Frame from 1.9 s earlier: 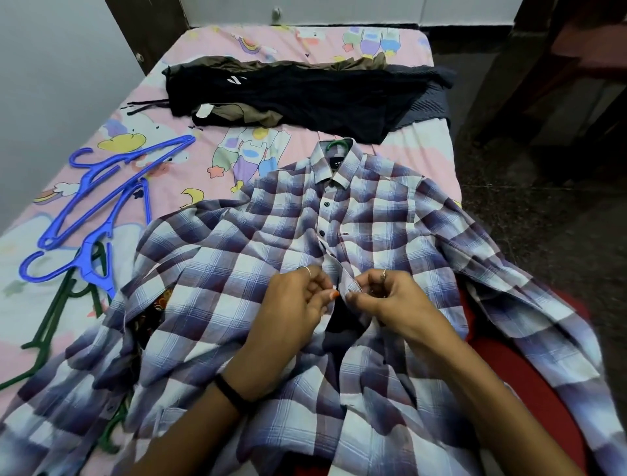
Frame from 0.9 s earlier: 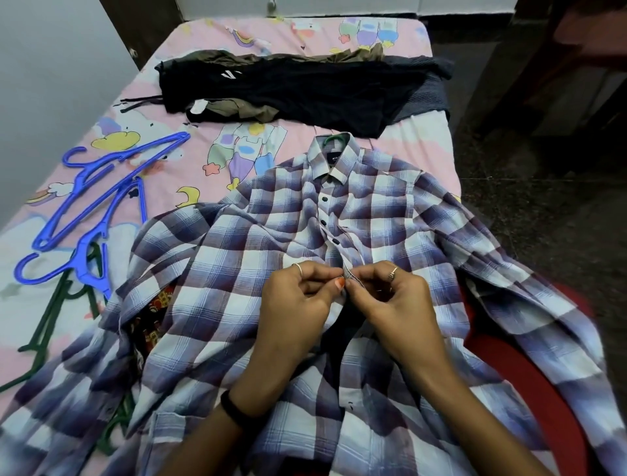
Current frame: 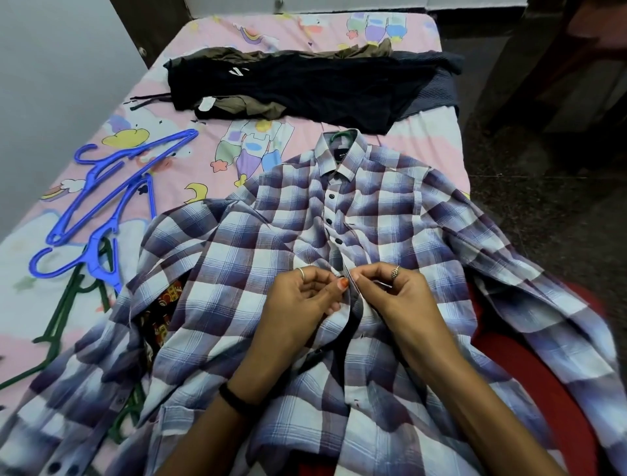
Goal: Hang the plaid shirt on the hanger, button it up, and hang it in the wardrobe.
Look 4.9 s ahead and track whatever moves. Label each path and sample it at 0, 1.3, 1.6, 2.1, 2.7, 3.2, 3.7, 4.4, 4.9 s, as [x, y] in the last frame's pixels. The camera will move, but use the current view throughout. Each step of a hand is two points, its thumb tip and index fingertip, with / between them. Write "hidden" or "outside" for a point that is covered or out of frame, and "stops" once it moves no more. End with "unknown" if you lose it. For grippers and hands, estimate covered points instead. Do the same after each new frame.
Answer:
purple and white plaid shirt: [323, 297] [327, 295] [328, 294] [330, 293] [331, 300] [332, 293] [334, 293] [340, 294] [343, 296]
left hand: [344, 282]/[341, 286] [343, 252]/[349, 268] [345, 243]/[347, 263] [355, 223]/[351, 239] [361, 258]/[351, 268] [327, 303]/[333, 290] [323, 296]/[327, 289] [369, 287]/[372, 281] [380, 283]/[384, 274]
right hand: [352, 276]/[346, 278] [354, 267]/[355, 259] [356, 257]/[356, 254] [355, 260]/[367, 262] [345, 304]/[361, 297] [349, 302]/[353, 301] [350, 297]/[350, 296] [377, 277]/[378, 294] [379, 279]/[392, 286]

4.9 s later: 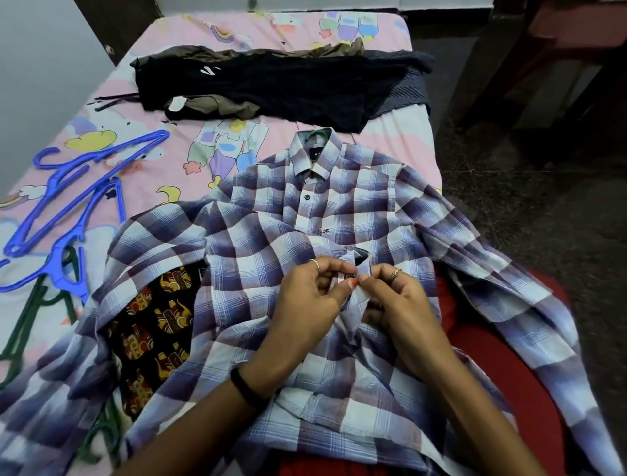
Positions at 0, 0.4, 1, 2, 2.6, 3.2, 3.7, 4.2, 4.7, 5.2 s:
left hand: [354, 280]/[357, 271] [355, 278]/[356, 270] [350, 279]/[354, 270] [346, 282]/[348, 279] [348, 281]/[347, 280] [344, 276]/[343, 290] [341, 279]/[338, 294] [342, 280]/[342, 294] [332, 285]/[338, 296] [336, 274]/[335, 292]
right hand: [353, 276]/[365, 283] [355, 277]/[362, 278] [356, 279]/[360, 285] [350, 287]/[354, 290] [349, 285]/[352, 286] [348, 281]/[345, 282] [356, 266]/[355, 298] [346, 287]/[344, 285] [340, 287]/[343, 288] [335, 287]/[338, 293]

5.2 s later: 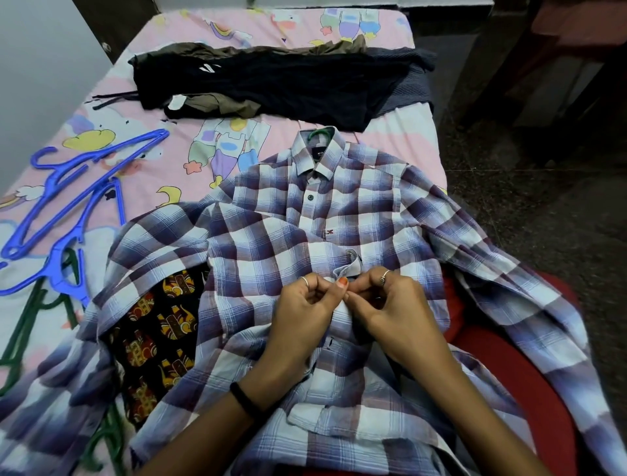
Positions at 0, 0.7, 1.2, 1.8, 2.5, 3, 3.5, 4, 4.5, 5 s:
left hand: [343, 277]/[343, 296] [345, 282]/[349, 298] [347, 276]/[346, 299] [351, 263]/[350, 280] [361, 211]/[353, 228] [360, 249]/[346, 252] [328, 292]/[319, 278] [300, 281]/[314, 277] [315, 310]/[316, 288] [329, 237]/[327, 238]
right hand: [343, 291]/[346, 297] [346, 289]/[355, 298] [350, 295]/[351, 295] [352, 281]/[355, 276] [321, 291]/[355, 289] [332, 292]/[352, 288] [327, 296]/[338, 288] [355, 303]/[359, 311] [352, 303]/[358, 308] [377, 247]/[384, 249]

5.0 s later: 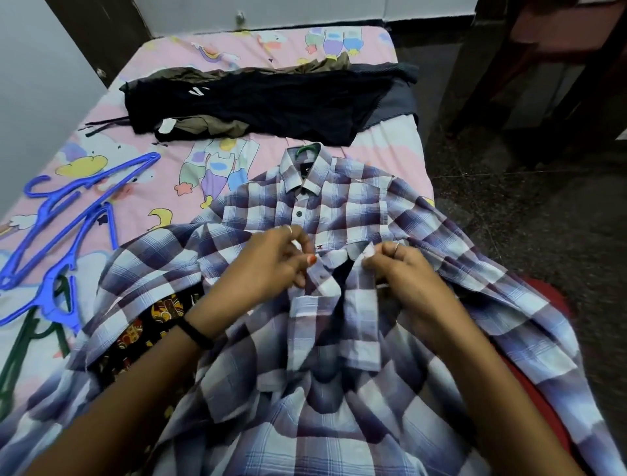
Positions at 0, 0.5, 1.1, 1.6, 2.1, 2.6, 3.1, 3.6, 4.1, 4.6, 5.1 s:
purple and white plaid shirt: [309, 309] [314, 305] [318, 309] [318, 304] [316, 306] [320, 308] [319, 304] [319, 308] [322, 314] [302, 295] [300, 274]
left hand: [314, 256]/[312, 257] [346, 230]/[342, 233] [354, 241]/[356, 249] [353, 247]/[353, 250] [347, 249]/[350, 248] [341, 254]/[345, 254] [354, 250]/[350, 259] [331, 242]/[320, 234] [332, 247]/[319, 249] [302, 242]/[296, 239] [335, 262]/[328, 246]
right hand: [362, 263]/[367, 266] [373, 226]/[386, 232] [362, 244]/[368, 254] [356, 254]/[356, 254] [355, 254]/[351, 255] [346, 257]/[350, 263] [354, 260]/[351, 261] [345, 258]/[345, 256] [343, 260]/[348, 260] [323, 216]/[336, 221] [311, 152]/[315, 148]

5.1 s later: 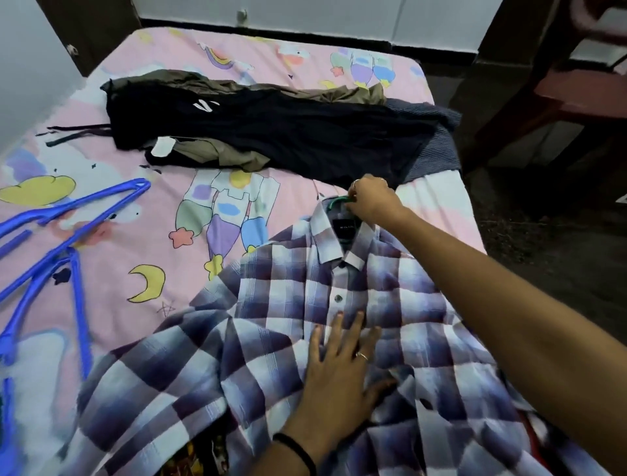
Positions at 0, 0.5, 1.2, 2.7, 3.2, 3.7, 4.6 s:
purple and white plaid shirt: [328, 363] [331, 334] [358, 280] hidden hidden hidden hidden
green plastic hanger: [340, 202] [340, 211] [378, 159] hidden hidden hidden hidden
left hand: [390, 373]/[370, 336] [393, 387]/[371, 338] [401, 327]/[390, 271] unknown
right hand: [349, 206]/[352, 200] [340, 178]/[334, 170] [376, 110]/[375, 121] unknown

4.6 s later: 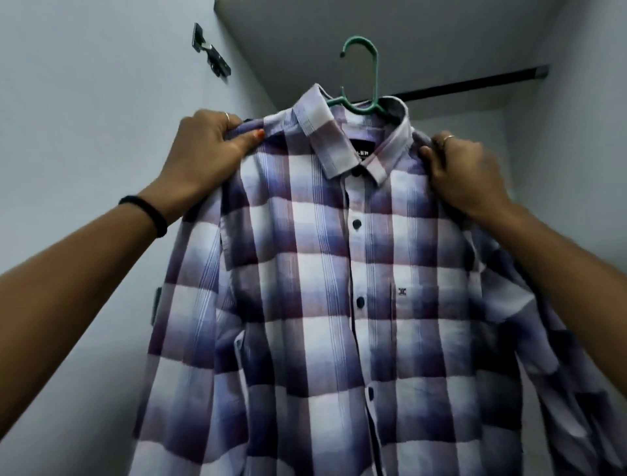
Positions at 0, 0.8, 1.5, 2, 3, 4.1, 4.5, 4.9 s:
purple and white plaid shirt: [348, 304] [337, 256] [338, 239] [319, 229] [270, 261] [270, 261] [270, 261] hidden
green plastic hanger: [361, 101] [368, 146] [337, 131] [327, 102] [336, 117] [336, 117] hidden hidden
left hand: [262, 130]/[250, 152] [327, 161]/[321, 160] [325, 144]/[314, 140] [318, 120]/[301, 113] [352, 260]/[353, 242] [406, 304]/[393, 262] outside/[585, 191] unknown
right hand: [422, 143]/[432, 149] [381, 220]/[383, 206] [389, 219]/[386, 210] [376, 230]/[372, 222] [328, 308]/[329, 293] [440, 305]/[437, 266] outside unknown

